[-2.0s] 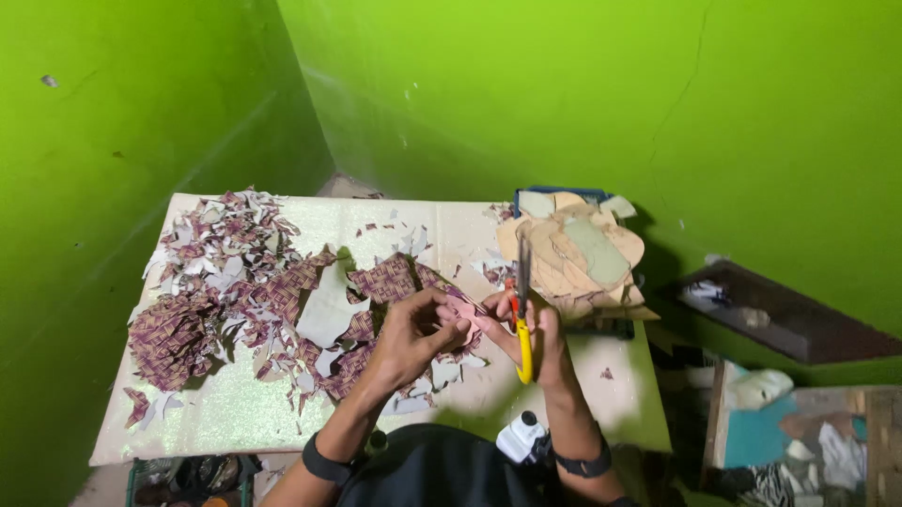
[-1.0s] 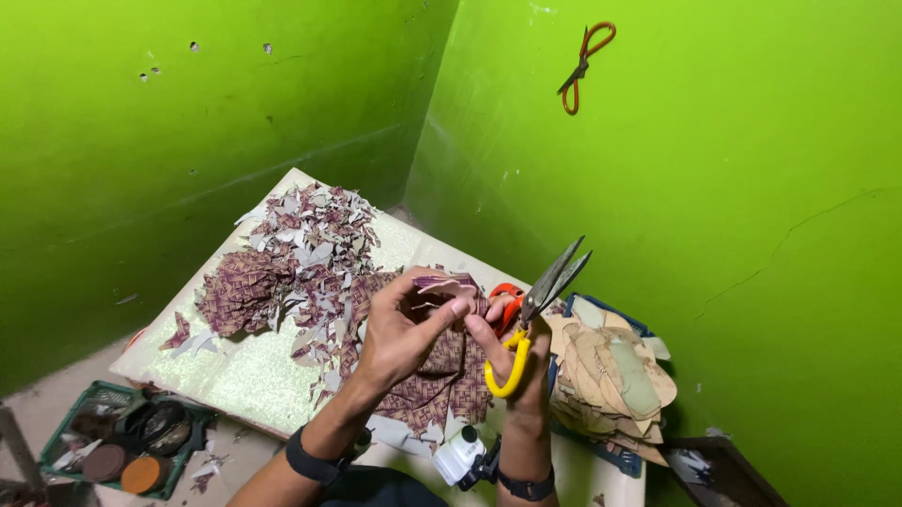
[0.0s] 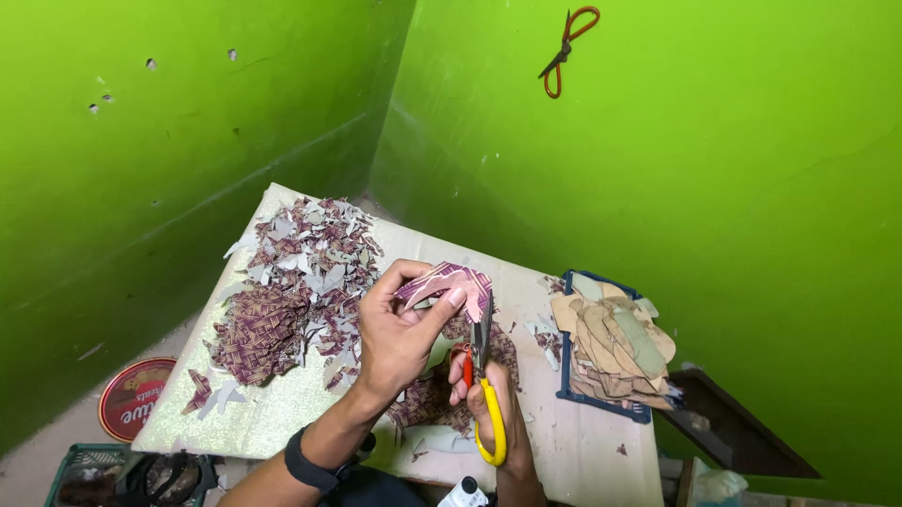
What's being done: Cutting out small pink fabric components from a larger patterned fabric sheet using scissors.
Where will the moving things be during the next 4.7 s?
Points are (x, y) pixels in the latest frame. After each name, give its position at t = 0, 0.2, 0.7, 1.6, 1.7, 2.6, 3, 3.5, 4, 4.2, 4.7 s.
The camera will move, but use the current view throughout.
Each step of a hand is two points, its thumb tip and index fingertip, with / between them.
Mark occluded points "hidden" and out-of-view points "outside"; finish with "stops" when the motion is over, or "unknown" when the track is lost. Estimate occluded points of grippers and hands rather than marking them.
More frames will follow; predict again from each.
scissors with red and yellow handles: (479, 363) (474, 361) (473, 360) (469, 382) (471, 379) (473, 386) (473, 385) (510, 368) (506, 370) (494, 380) (467, 397)
small pink template: (465, 287) (458, 283) (455, 286) (456, 316) (454, 313) (452, 320) (454, 328) (451, 351) (452, 359) (445, 343) (446, 342)
small purple patterned fabric piece: (447, 279) (440, 274) (438, 277) (442, 305) (441, 302) (443, 309) (446, 317) (444, 336) (450, 346) (443, 330) (446, 329)
left hand: (456, 294)/(444, 281) (450, 290)/(438, 274) (448, 291)/(441, 273) (453, 323)/(448, 304) (451, 319)/(446, 303) (454, 331)/(449, 313) (455, 338)/(448, 321) (443, 361)/(450, 346) (452, 364)/(446, 360) (441, 347)/(435, 342) (445, 346)/(439, 330)
right hand: (480, 394)/(454, 379) (471, 388)/(451, 372) (463, 384)/(451, 382) (465, 402)/(449, 412) (466, 397)/(450, 413) (465, 403)/(461, 415) (466, 405)/(454, 409) (474, 382)/(482, 383) (461, 374)/(477, 377) (466, 391)/(468, 387) (460, 412)/(448, 415)

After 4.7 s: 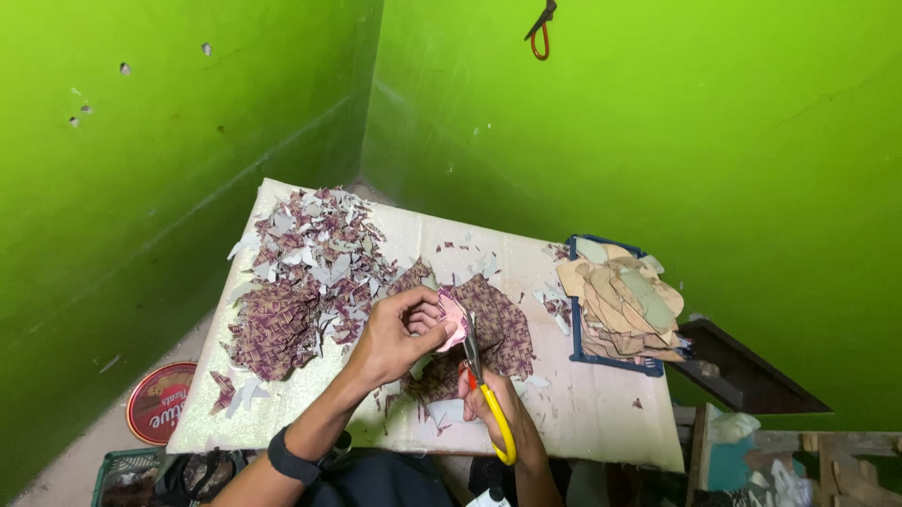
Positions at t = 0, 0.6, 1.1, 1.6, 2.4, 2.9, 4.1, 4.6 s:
scissors with red and yellow handles: (478, 373) (477, 371) (510, 359) (512, 364) (470, 387) (469, 384) (514, 384) (535, 389)
small pink template: (452, 324) (459, 327) (469, 339) (458, 371) (458, 344) (457, 342) (460, 389) (482, 376)
small purple patterned fabric piece: (451, 311) (454, 313) (465, 332) (458, 365) (455, 340) (454, 338) (457, 386) (482, 370)
left hand: (451, 328)/(444, 313) (458, 334)/(447, 318) (465, 347)/(463, 333) (462, 364)/(455, 360) (458, 343)/(455, 336) (459, 336)/(455, 332) (451, 384)/(460, 379) (476, 369)/(474, 332)
right hand: (473, 389)/(462, 392) (474, 388)/(460, 392) (504, 374)/(482, 376) (468, 371)/(486, 369) (458, 396)/(463, 405) (459, 396)/(465, 401) (472, 390)/(487, 391) (496, 398)/(512, 396)

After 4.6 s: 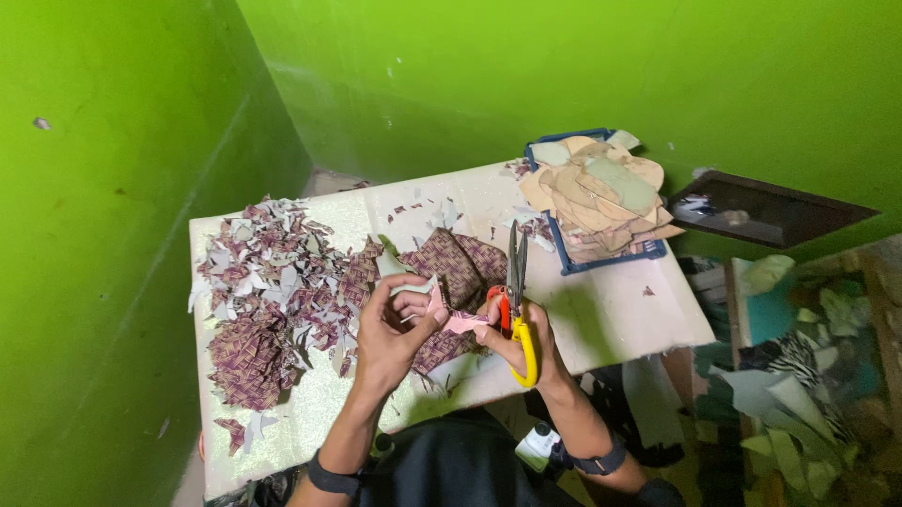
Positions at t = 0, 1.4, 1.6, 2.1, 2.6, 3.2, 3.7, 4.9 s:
scissors with red and yellow handles: (514, 304) (607, 228) (607, 233) (593, 249) (579, 263) (571, 258) (536, 270) (536, 301)
small pink template: (454, 318) (541, 244) (546, 248) (539, 228) (541, 221) (524, 225) (456, 280) (425, 304)
small purple patterned fabric piece: (451, 313) (544, 245) (547, 247) (542, 226) (543, 220) (525, 223) (456, 280) (409, 312)
left hand: (442, 316)/(424, 281) (556, 247)/(529, 224) (553, 253)/(542, 234) (552, 241)/(535, 207) (558, 236)/(542, 204) (534, 234)/(517, 209) (471, 280)/(449, 263) (421, 312)/(408, 313)
right hand: (480, 331)/(494, 322) (574, 255)/(582, 250) (573, 259)/(582, 256) (581, 267)/(575, 266) (580, 289)/(579, 280) (567, 281)/(571, 275) (540, 288)/(546, 275) (440, 303)/(427, 292)

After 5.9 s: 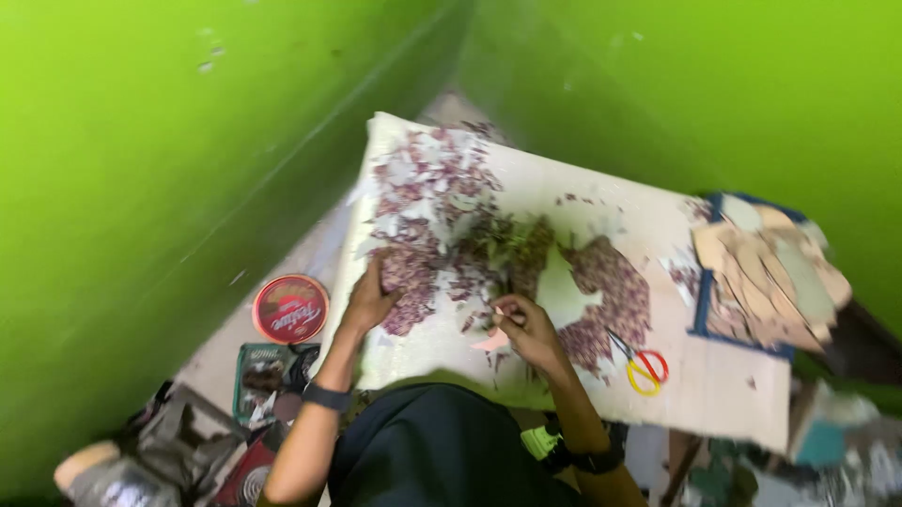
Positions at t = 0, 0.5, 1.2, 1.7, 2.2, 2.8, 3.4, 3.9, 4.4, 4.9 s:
small pink template: (492, 339) (566, 380) hidden hidden hidden hidden hidden hidden hidden (658, 344)
small purple patterned fabric piece: (393, 279) (424, 297) hidden hidden hidden hidden hidden hidden hidden hidden
large purple patterned fabric sheet: (581, 293) (581, 293) (577, 312) (607, 306) (718, 269) (589, 303) (596, 307) (582, 308) (579, 305) (580, 297)
left hand: (402, 291)/(384, 249) (436, 311)/(421, 294) (533, 349)/(517, 323) (546, 254)/(543, 246) (680, 200)/(705, 192) (488, 272)/(466, 260) (564, 308)/(550, 340) (601, 317)/(609, 317) (617, 324)/(624, 326) (629, 322)/(633, 321)
right hand: (498, 318)/(496, 307) (564, 356)/(559, 348) (591, 318)/(597, 317) (719, 360)/(738, 329) outside (718, 334)/(718, 319) (708, 343)/(704, 327) (717, 358)/(713, 342) (708, 361)/(719, 337) (671, 335)/(665, 320)

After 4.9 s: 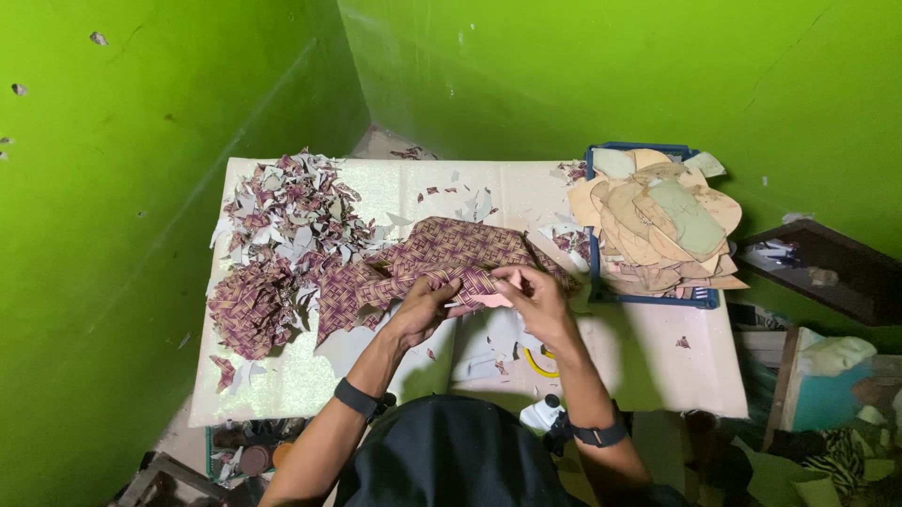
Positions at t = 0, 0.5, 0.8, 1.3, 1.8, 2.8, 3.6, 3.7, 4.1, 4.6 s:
scissors with red and yellow handles: (530, 351) (530, 351) (530, 351) (530, 351) (530, 351) (530, 351) (530, 351) (549, 341) (545, 367) (447, 381)
small pink template: (490, 299) (470, 283) (475, 282) (466, 267) (463, 281) (434, 318) (450, 303) (455, 301) (454, 290) (429, 265)
large purple patterned fabric sheet: (437, 270) (438, 266) (440, 263) (438, 266) (437, 270) (417, 280) (448, 280) (450, 278) (423, 268) (390, 268)
left hand: (457, 283)/(468, 281) (448, 271)/(465, 278) (461, 276)/(473, 281) (452, 262)/(460, 261) (444, 279)/(447, 287) (428, 325)/(424, 313) (448, 308)/(440, 308) (452, 305)/(446, 304) (448, 296)/(445, 298) (425, 272)/(429, 270)
right hand: (500, 286)/(494, 272) (478, 282)/(482, 274) (475, 281)/(484, 268) (469, 303)/(482, 277) (470, 280)/(472, 271) (453, 336)/(459, 330) (553, 353)/(556, 339) (554, 349)/(555, 337) (565, 400)/(571, 389) (514, 410)/(492, 394)

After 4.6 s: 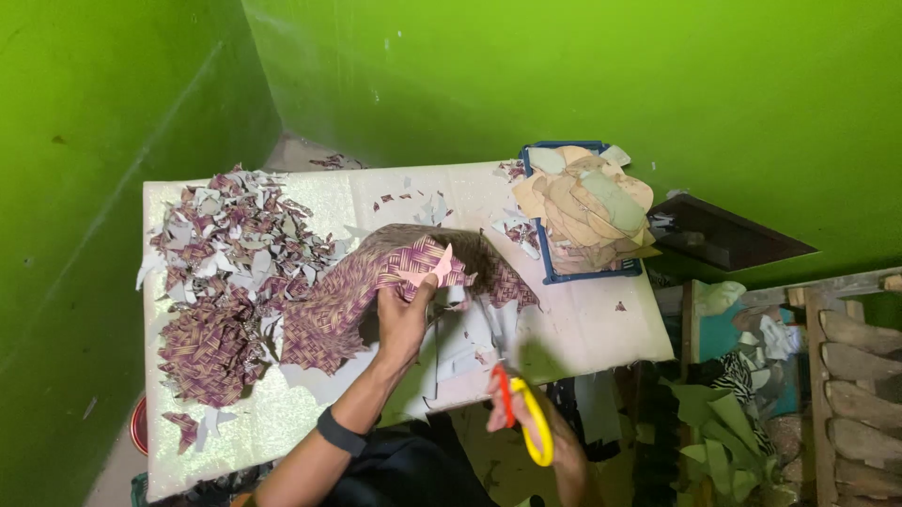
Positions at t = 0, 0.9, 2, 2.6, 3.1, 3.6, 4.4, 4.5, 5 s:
scissors with red and yellow handles: (506, 369) (450, 335) (459, 338) (457, 341) (461, 344) (461, 346) (473, 369) (471, 368) (490, 364)
small pink template: (434, 272) (433, 283) (442, 291) (443, 293) (443, 299) (440, 301) (430, 310) (431, 317) (430, 326)
large purple patterned fabric sheet: (395, 279) (377, 287) (382, 288) (382, 289) (384, 291) (382, 294) (389, 295) (389, 296) (400, 294)
left hand: (432, 278)/(432, 276) (431, 292)/(434, 296) (439, 298)/(441, 304) (441, 299)/(438, 295) (441, 307)/(440, 307) (438, 306)/(440, 299) (422, 317)/(425, 309) (424, 323)/(428, 312) (422, 331)/(419, 326)
right hand: (528, 393)/(495, 386) (469, 349)/(429, 350) (474, 354)/(440, 373) (462, 360)/(449, 380) (476, 358)/(440, 374) (473, 363)/(450, 386) (493, 386)/(469, 407) (493, 385)/(467, 406) (529, 379)/(490, 404)

